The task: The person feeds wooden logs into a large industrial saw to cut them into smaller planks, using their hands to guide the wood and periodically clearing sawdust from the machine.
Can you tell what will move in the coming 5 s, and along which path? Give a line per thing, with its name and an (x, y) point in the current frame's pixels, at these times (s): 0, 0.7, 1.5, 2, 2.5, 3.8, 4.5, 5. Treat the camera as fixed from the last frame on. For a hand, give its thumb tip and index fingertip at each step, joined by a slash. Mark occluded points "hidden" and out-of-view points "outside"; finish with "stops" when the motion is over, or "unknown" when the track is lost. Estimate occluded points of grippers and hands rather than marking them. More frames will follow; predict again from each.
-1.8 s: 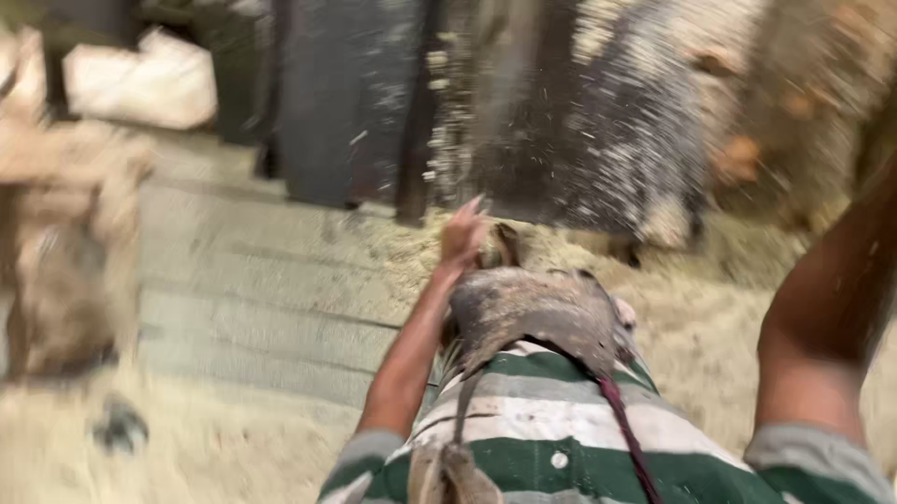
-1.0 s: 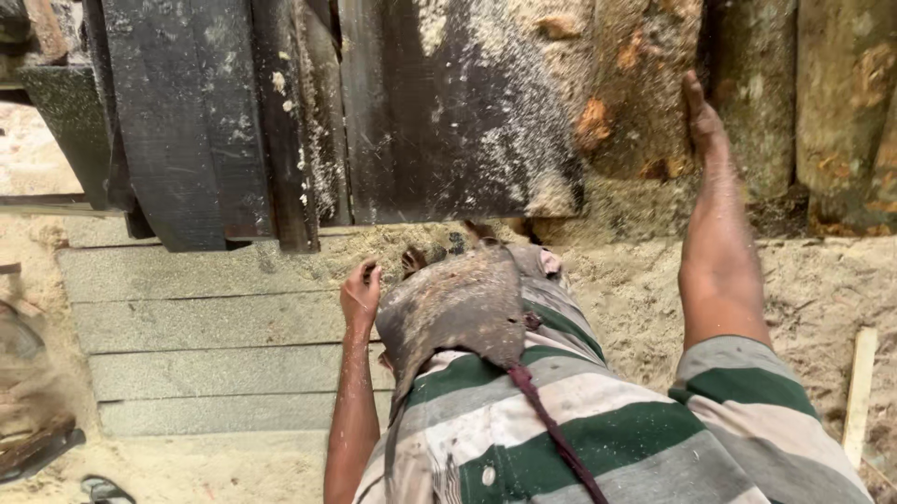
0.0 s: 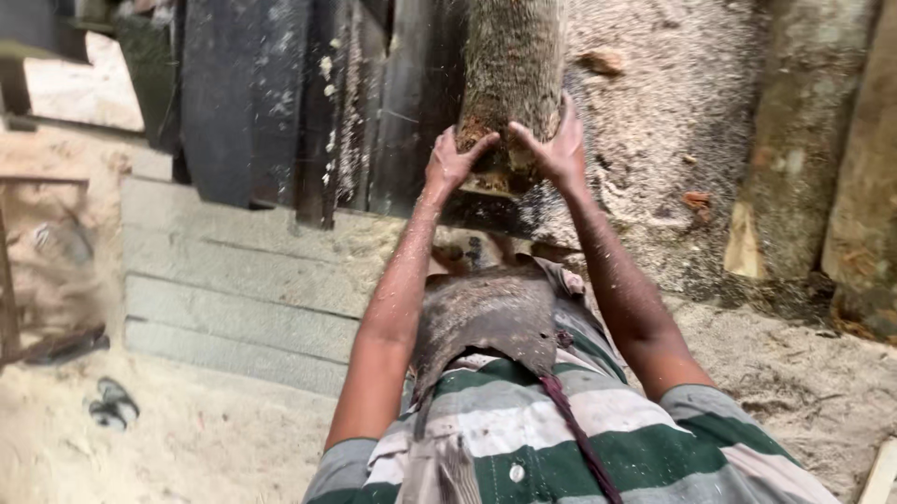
short bark-covered log: (513, 77) (482, 115) (520, 179) (513, 161) (514, 105) outside outside outside
left hand: (494, 141)/(446, 124) (453, 219)/(435, 195) (466, 249)/(465, 224) (503, 290)/(463, 229) (491, 271)/(466, 191) (527, 123)/(481, 70) (491, 84)/(464, 32) (499, 19)/outside
right hand: (514, 125)/(573, 95) (482, 214)/(545, 175) (512, 280)/(583, 257) (518, 252)/(585, 224) (524, 199)/(600, 178) (592, 65)/(616, 45) (610, 47)/(624, 26) outside

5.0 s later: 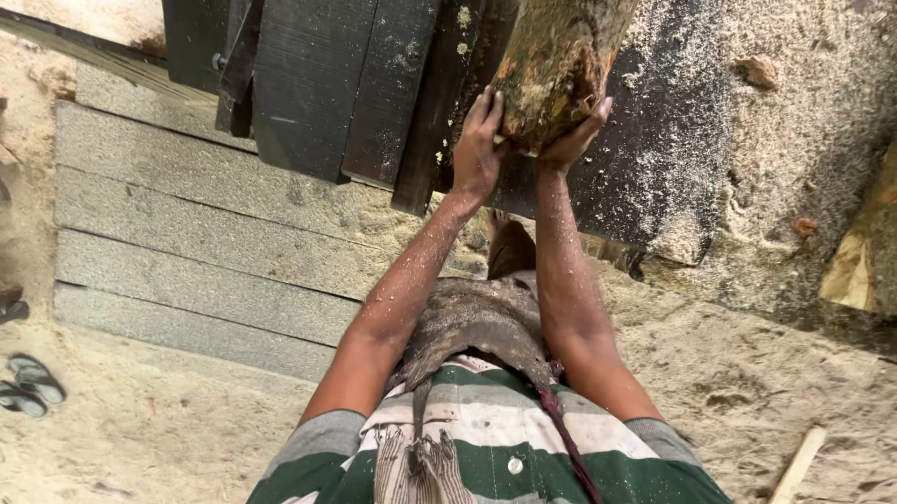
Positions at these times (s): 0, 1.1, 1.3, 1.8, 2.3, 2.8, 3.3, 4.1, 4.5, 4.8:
short bark-covered log: (563, 63) outside outside outside outside outside (561, 309) (501, 316) (514, 279) (518, 238)
left hand: (507, 138)/(497, 92) (412, 88)/(382, 53) (410, 87)/(383, 53) (401, 213)/(369, 188) (378, 336)/(372, 337) (430, 359)/(433, 354) (532, 405)/(482, 338) (439, 398)/(436, 360) (462, 372)/(429, 315) (469, 326)/(433, 281)
right hand: (608, 119)/(615, 99) outside outside (564, 43)/(602, 1) (690, 224)/(722, 235) (639, 296)/(646, 290) (602, 368)/(580, 347) (514, 389)/(524, 357) (504, 355)/(541, 329) (510, 315)/(544, 293)

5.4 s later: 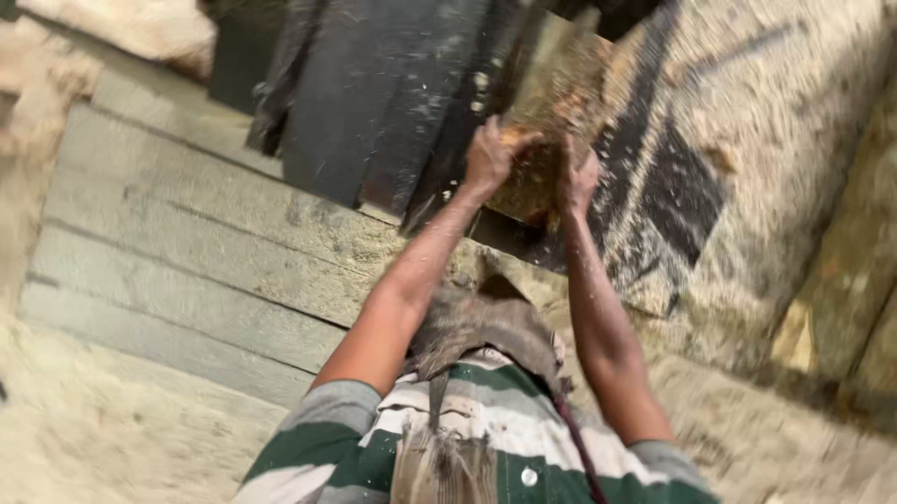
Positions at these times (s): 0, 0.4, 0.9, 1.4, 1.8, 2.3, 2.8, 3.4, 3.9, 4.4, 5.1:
short bark-covered log: (556, 112) (564, 52) (559, 34) (545, 40) (561, 25) hidden hidden (649, 277) (649, 277) (662, 323) (682, 217)
wider dark spacer board: (425, 105) (425, 105) (425, 105) (425, 105) (425, 105) (425, 105) (423, 217) (454, 184) (437, 208) stops
narrow dark spacer board: (465, 119) (465, 119) (465, 119) (465, 119) (465, 119) (465, 119) (516, 199) (491, 195) (465, 217) stops
left hand: (513, 126)/(500, 112) (529, 142)/(488, 121) (530, 102)/(489, 83) (482, 154)/(482, 152) (377, 233)/(382, 234) (393, 184)/(398, 188) (398, 357)/(359, 341) (441, 265)/(386, 240) (376, 327)/(363, 328) (495, 318)/(483, 285) (506, 269)/(531, 248)
right hand: (567, 137)/(591, 141) (565, 139)/(602, 139) (570, 103)/(610, 102) (574, 38)/(614, 31) outside (427, 222)/(460, 199) (489, 324)/(549, 289) (476, 232)/(495, 208) (568, 185)/(658, 168) (543, 237)/(634, 220) (528, 230)/(609, 207)

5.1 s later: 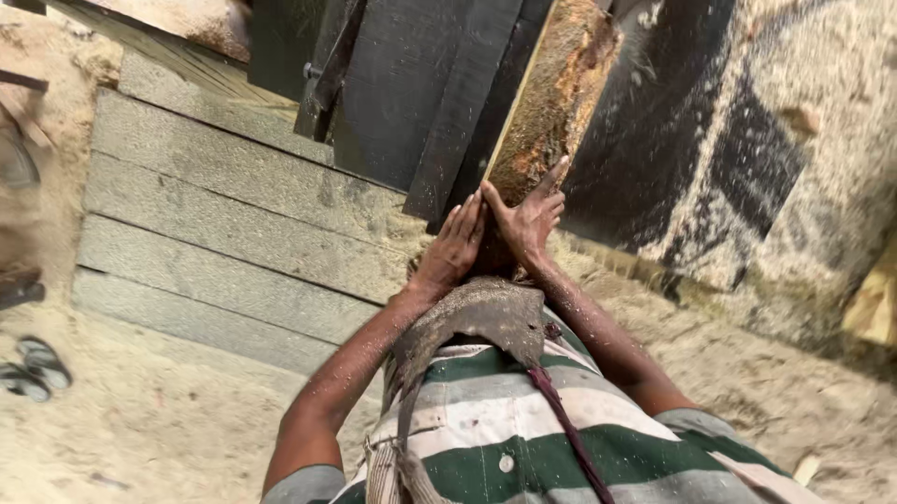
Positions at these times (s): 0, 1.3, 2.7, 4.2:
short bark-covered log: (547, 126) outside hidden hidden
wider dark spacer board: (460, 105) (460, 105) (460, 105) (458, 58)
narrow dark spacer board: (495, 112) (495, 112) hidden (508, 57)
left hand: (461, 228)/(482, 204) (466, 89)/(488, 33) unknown
right hand: (485, 188)/(570, 162) (548, 66)/(557, 48) (580, 199)/(608, 168) (467, 149)/(501, 126)

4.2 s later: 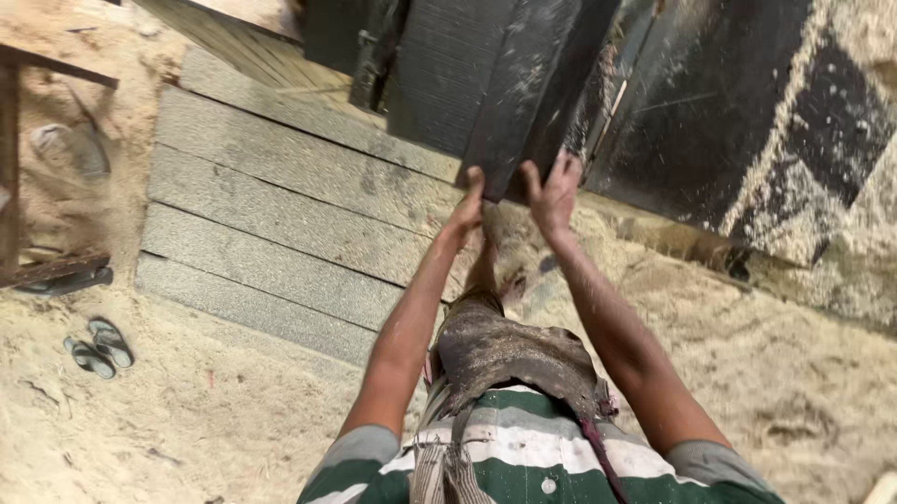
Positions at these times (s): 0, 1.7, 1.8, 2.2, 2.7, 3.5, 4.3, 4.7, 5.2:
wider dark spacer board: (516, 87) (628, 133) stops
narrow dark spacer board: (568, 84) (685, 106) stops
dark oil brush: hidden hidden hidden outside (747, 201) outside (713, 230) (792, 228) outside
left hand: (470, 175)/(482, 193) (371, 348)/(380, 356) (371, 362)/(381, 373) (350, 287)/(356, 290) (399, 313)/(395, 315) (445, 265)/(437, 258) (621, 139)/(614, 116) (622, 143)/(618, 119) (626, 135)/(621, 114)

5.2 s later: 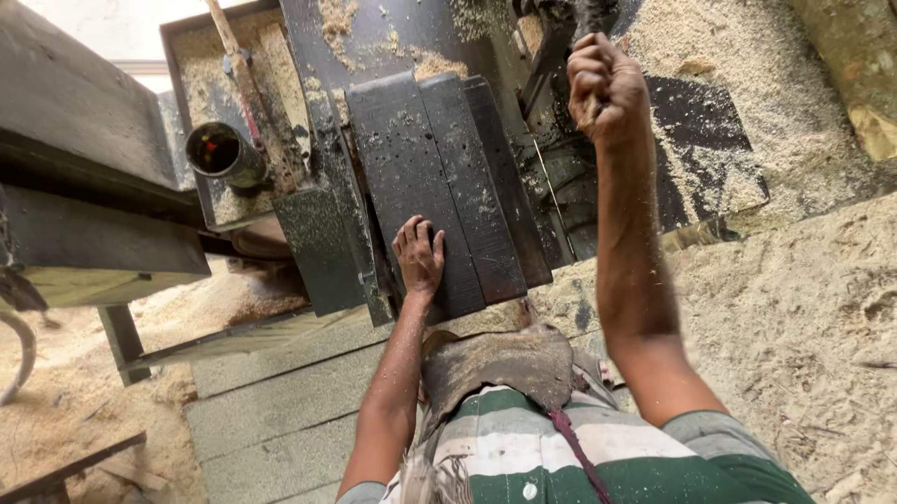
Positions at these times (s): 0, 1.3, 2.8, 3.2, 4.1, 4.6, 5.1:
dark oil brush: (591, 31) (610, 19) hidden hidden hidden hidden hidden
flat metal scraper strip: hidden hidden (316, 317) (277, 285) hidden hidden (262, 270)
left hand: (442, 232)/(429, 225) (432, 228)/(421, 220) (327, 332)/(332, 324) (280, 283)/(292, 280) (285, 251)/(284, 254) (283, 245)/(279, 250) (268, 255)/(276, 264)
right hand: (604, 37)/(587, 43) (628, 38)/(645, 39) (368, 181)/(374, 182) (439, 234)/(438, 219) (468, 257)/(472, 241) (469, 251)/(473, 235) (480, 232)/(484, 217)

